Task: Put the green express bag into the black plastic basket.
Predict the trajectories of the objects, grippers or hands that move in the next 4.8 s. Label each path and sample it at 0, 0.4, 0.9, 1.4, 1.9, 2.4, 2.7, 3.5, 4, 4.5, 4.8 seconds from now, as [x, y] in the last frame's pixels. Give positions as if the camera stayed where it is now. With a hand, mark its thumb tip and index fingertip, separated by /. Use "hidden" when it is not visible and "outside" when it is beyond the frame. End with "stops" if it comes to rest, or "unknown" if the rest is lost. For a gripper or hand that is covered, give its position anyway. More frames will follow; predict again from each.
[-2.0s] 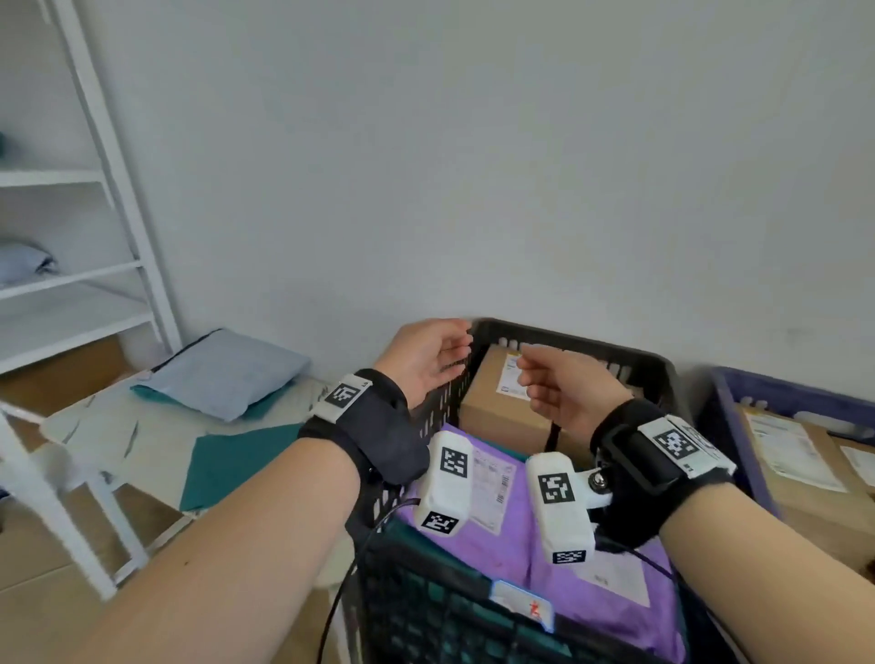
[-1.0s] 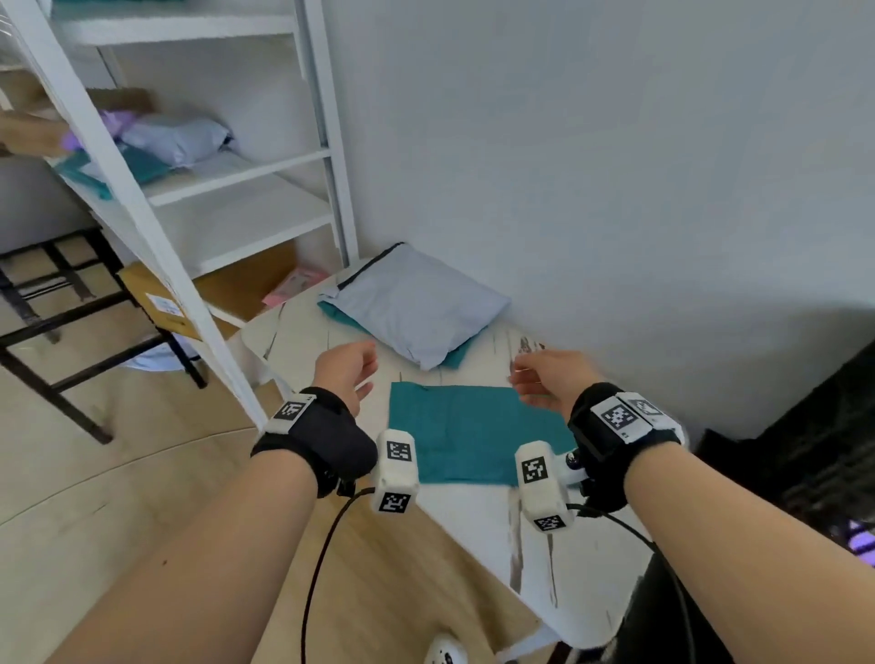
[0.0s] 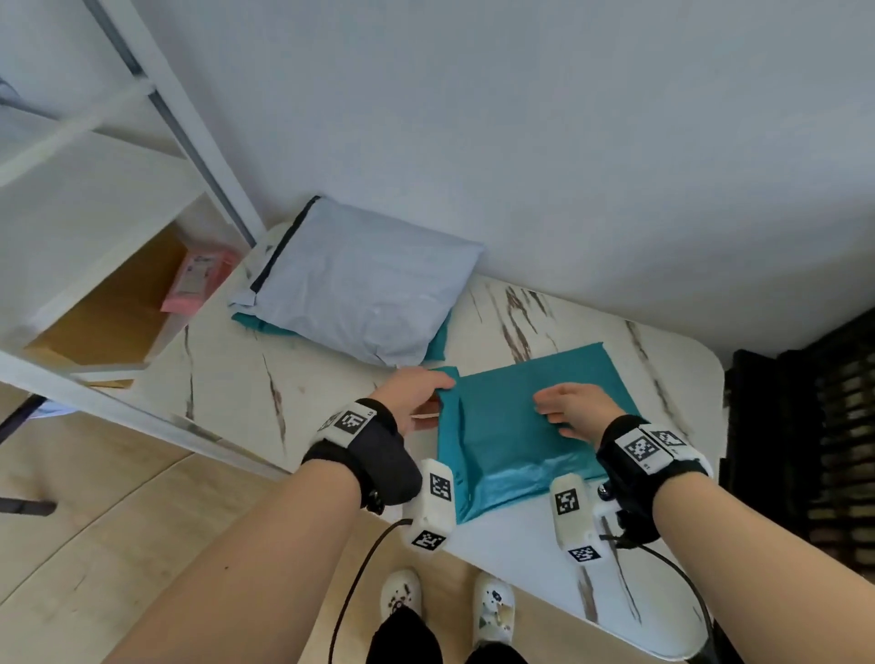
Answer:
green express bag: [530, 429] [561, 362] [606, 281] [641, 223] [651, 180] [654, 180] [645, 182] [627, 170] [667, 168] [835, 118] outside
left hand: [453, 386]/[451, 384] [492, 266]/[510, 269] [553, 135]/[574, 140] [549, 74]/[548, 109] [593, 149]/[599, 150] [597, 146]/[601, 149] [590, 149]/[594, 155] [567, 136]/[580, 135] [591, 143]/[584, 150] [713, 57]/[726, 28] [844, 59]/outside
right hand: [537, 401]/[531, 400] [569, 449]/[559, 350] [646, 283]/[639, 298] [725, 192]/[704, 203] [744, 150]/[716, 158] [753, 143]/[721, 152] [743, 140]/[714, 151] [714, 139]/[692, 160] [712, 242]/[718, 218] outside outside

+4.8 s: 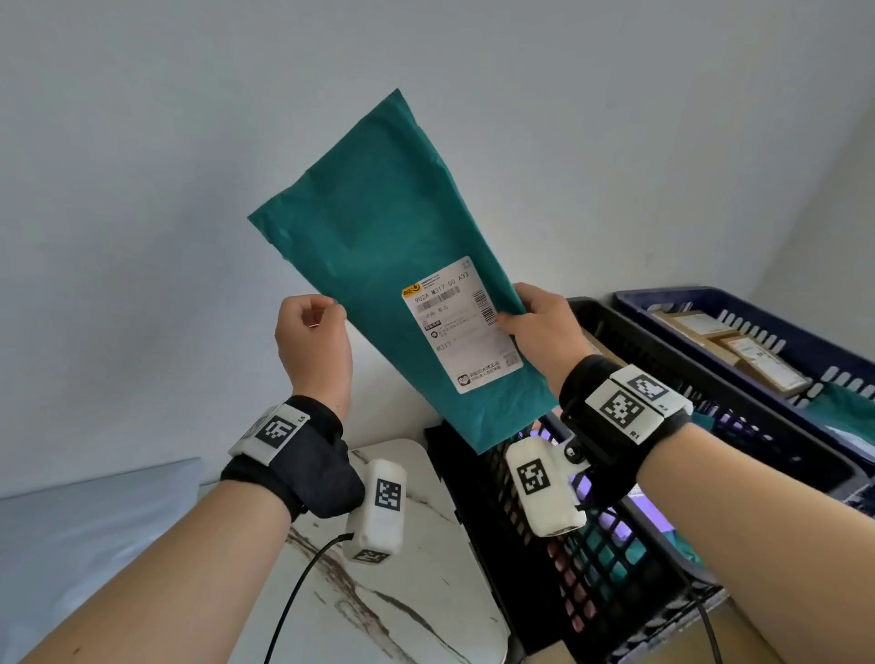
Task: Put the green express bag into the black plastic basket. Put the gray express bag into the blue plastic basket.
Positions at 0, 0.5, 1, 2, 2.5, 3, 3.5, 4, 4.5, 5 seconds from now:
green express bag: [417, 281] [597, 291] [621, 432] [587, 503] [578, 517] [583, 510] [583, 510] hidden hidden hidden
left hand: [335, 310]/[333, 302] [553, 318]/[567, 316] [629, 365]/[642, 366] [606, 432]/[589, 436] [589, 438]/[572, 441] [601, 414]/[600, 416] [522, 371]/[534, 367] [204, 478]/[209, 474] outside outside
right hand: [505, 312]/[484, 301] [741, 301]/[722, 308] [705, 379]/[678, 386] [663, 477]/[664, 445] [660, 486]/[650, 456] [647, 443]/[663, 438] [578, 363]/[605, 368] [354, 423]/[381, 421] [204, 491]/[204, 492] [62, 536]/[43, 534]

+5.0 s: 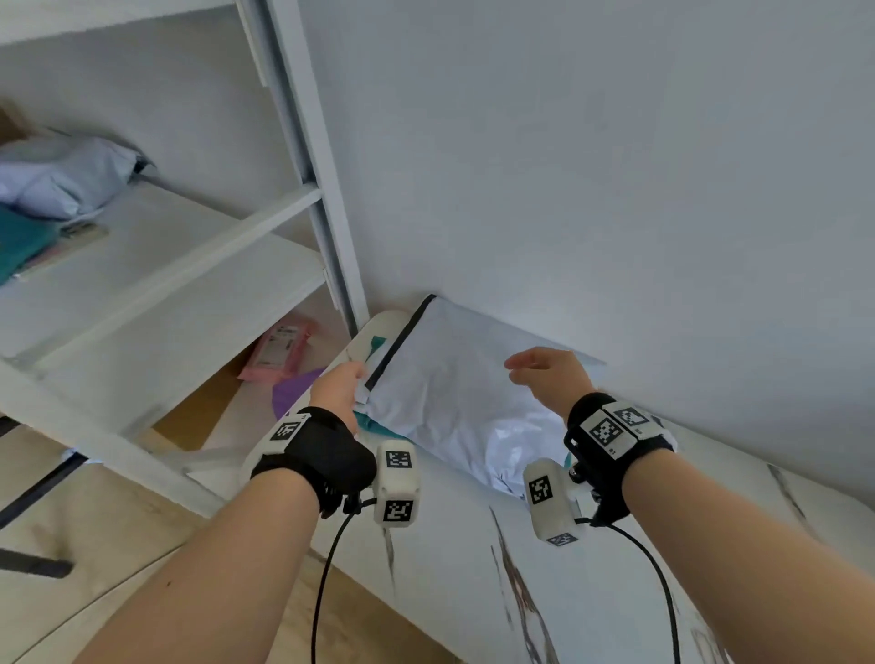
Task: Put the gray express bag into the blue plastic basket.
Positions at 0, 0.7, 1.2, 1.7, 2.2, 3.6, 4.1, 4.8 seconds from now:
gray express bag: [472, 394] [481, 394] [508, 363] [589, 318] [593, 315] [592, 301] [602, 323] [711, 416]
left hand: [364, 375]/[369, 377] [407, 352]/[396, 362] [461, 283]/[468, 290] [556, 183]/[563, 178] [512, 162]/[506, 173] [546, 167]/[526, 205] [546, 212]/[521, 234] [652, 282]/[608, 312]
right hand: [512, 377]/[504, 367] [481, 394]/[492, 379] [509, 354]/[545, 319] [556, 275]/[608, 238] [699, 283]/[699, 282] [703, 299]/[714, 292] [686, 320]/[685, 316] [720, 504]/[774, 478]

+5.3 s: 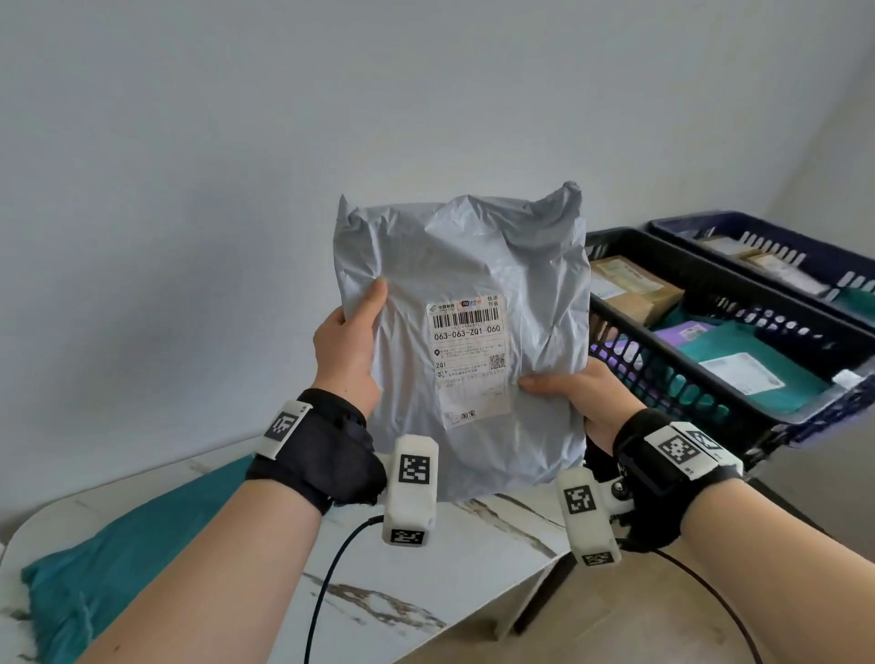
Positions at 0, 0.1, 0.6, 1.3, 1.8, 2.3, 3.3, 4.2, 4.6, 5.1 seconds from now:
gray express bag: [465, 342] [516, 327] [813, 227] outside [864, 150] outside [823, 330] [810, 340] stops
left hand: [386, 276]/[380, 307] [436, 260]/[427, 293] [730, 212]/[681, 230] [837, 166]/[772, 166] [775, 154]/[709, 141] outside/[821, 143] [833, 300]/[781, 274] [824, 314]/[763, 289] [829, 313]/[770, 284] [826, 310]/[778, 280]
right hand: [519, 390]/[523, 367] [574, 376]/[579, 354] outside/[871, 267] outside outside outside [812, 293]/[791, 268] [802, 299]/[780, 277] [777, 278]/[762, 271] [764, 279]/[752, 263]

